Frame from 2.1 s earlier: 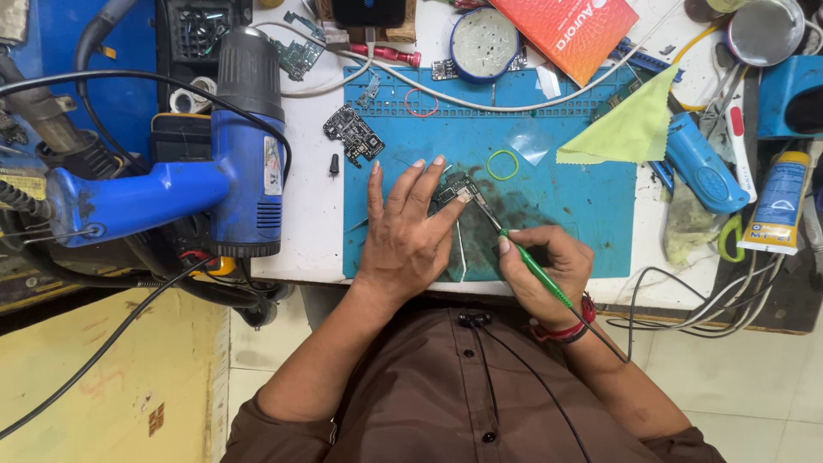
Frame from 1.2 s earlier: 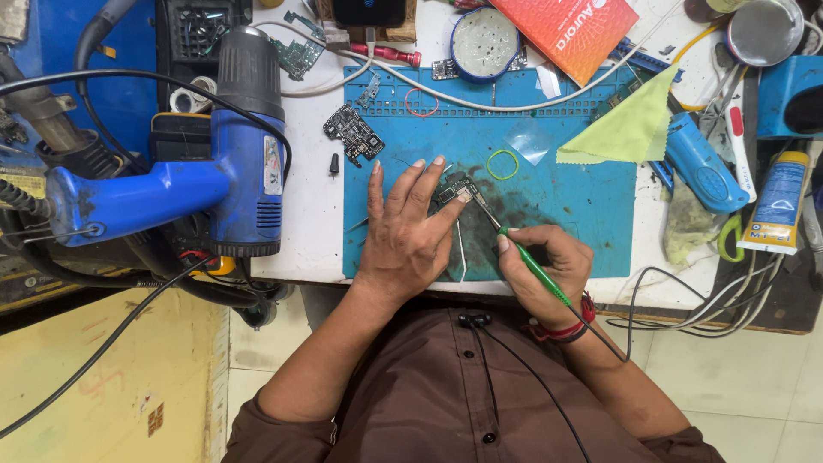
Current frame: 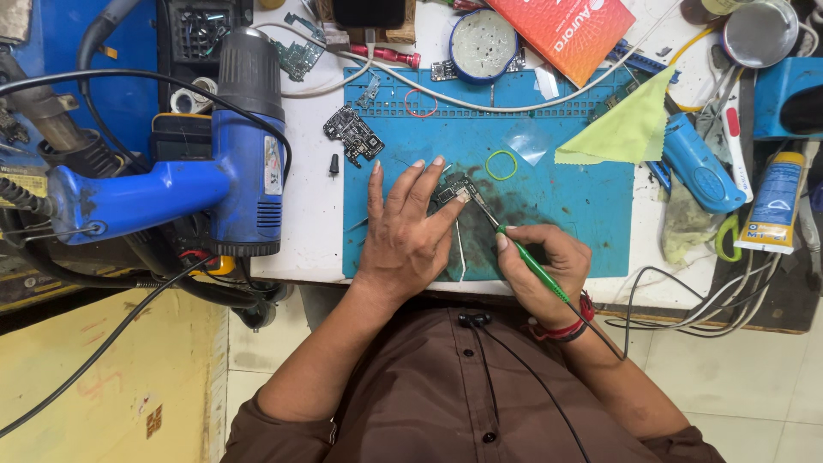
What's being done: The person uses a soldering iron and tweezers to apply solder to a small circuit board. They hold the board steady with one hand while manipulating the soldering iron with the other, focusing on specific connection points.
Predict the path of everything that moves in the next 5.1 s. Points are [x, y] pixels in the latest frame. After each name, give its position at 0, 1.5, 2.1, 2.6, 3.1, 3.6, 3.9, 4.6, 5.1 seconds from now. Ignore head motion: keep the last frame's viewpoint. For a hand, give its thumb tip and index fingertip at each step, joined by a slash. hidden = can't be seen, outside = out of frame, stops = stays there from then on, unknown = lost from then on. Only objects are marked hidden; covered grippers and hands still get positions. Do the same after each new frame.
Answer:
left hand: [450, 223]/[462, 198] [442, 218]/[458, 207] [438, 219]/[457, 206] [440, 218]/[456, 206] [439, 220]/[456, 207] [441, 220]/[458, 206] [441, 218]/[458, 205] [440, 220]/[457, 206] [434, 214]/[443, 195]

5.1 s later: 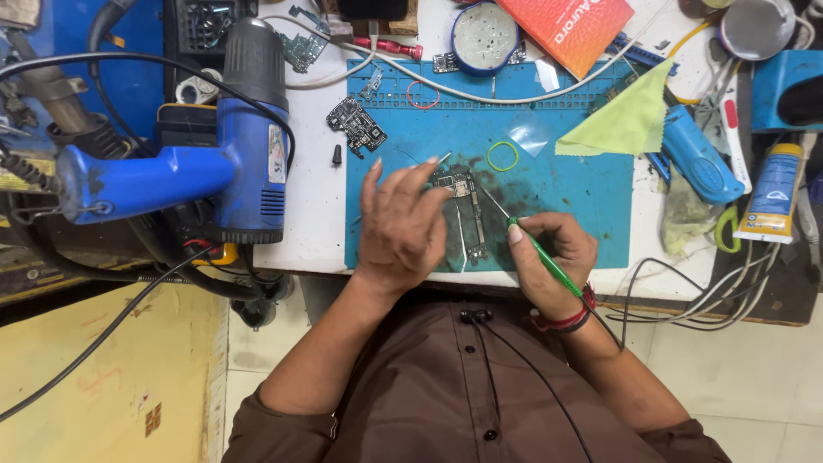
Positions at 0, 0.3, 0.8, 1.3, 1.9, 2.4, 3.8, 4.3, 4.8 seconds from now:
green soldering iron: [536, 250] [541, 253] [533, 254] [479, 195] [518, 198] [516, 198] [537, 244] [531, 249] [530, 250]
metal tweezers: [433, 165] [412, 179] [381, 164] [352, 174] [402, 63] [403, 65] [404, 184] [416, 191] [414, 192]
L-shaped phone circuit board: [464, 198] [464, 198] [464, 198] [451, 181] [460, 191] stops
left hand: [435, 209]/[444, 189] [405, 207]/[393, 181] [370, 188]/[365, 182] [388, 186]/[374, 165] [436, 58]/[424, 40] [435, 50]/[427, 36] [432, 187]/[429, 181] [440, 192]/[436, 188] [441, 192]/[437, 188]
right hand: [518, 228]/[525, 223] [524, 238]/[531, 232] [501, 225]/[497, 209] [455, 188]/[462, 152] [488, 184]/[501, 159] [486, 186]/[499, 161] [516, 227]/[525, 219] [506, 227]/[515, 224] [503, 229]/[513, 226]

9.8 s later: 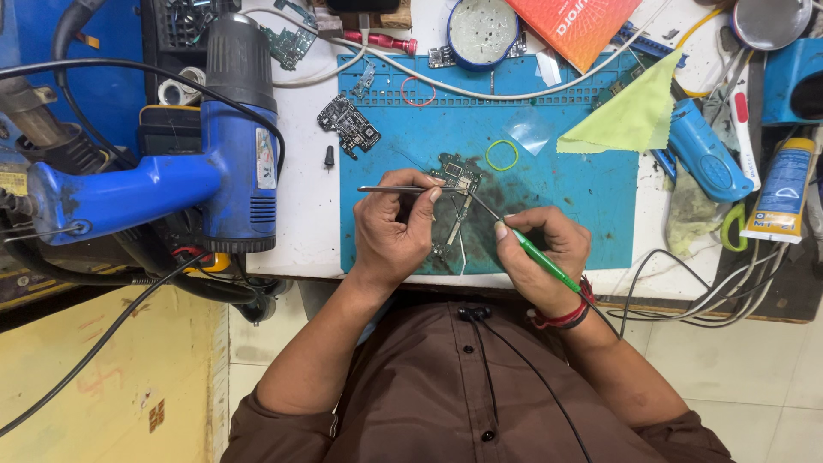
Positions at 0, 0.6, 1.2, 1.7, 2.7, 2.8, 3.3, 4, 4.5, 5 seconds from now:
green soldering iron: [530, 248] [530, 247] [530, 247] [530, 245] [530, 244] [530, 245] [531, 243] [530, 242] [536, 240] [544, 273]
right hand: [503, 225]/[511, 221] [502, 223]/[512, 222] [504, 224]/[512, 221] [503, 224]/[511, 220] [504, 221]/[511, 218] [505, 221]/[512, 217] [504, 220]/[514, 215] [504, 220]/[512, 215] [512, 217]/[518, 210] [525, 251]/[529, 250]

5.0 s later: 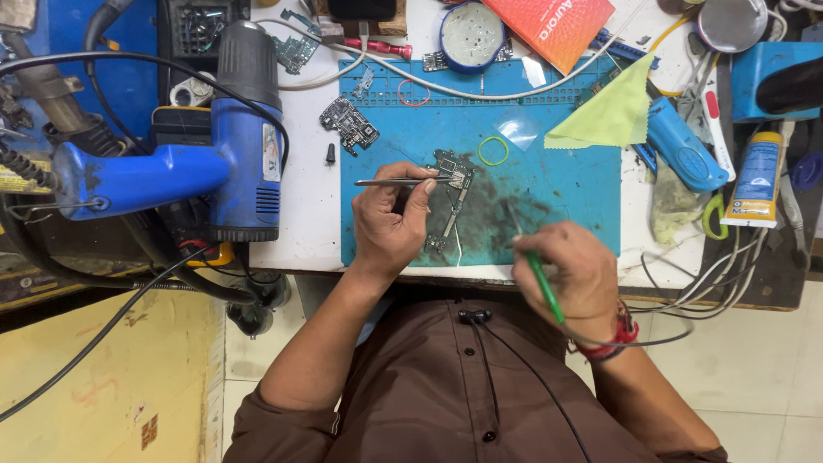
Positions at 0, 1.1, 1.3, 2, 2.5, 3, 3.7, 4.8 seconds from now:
green soldering iron: [538, 270] [525, 244] stops
right hand: [519, 249]/[523, 248] [496, 222]/[507, 220] stops

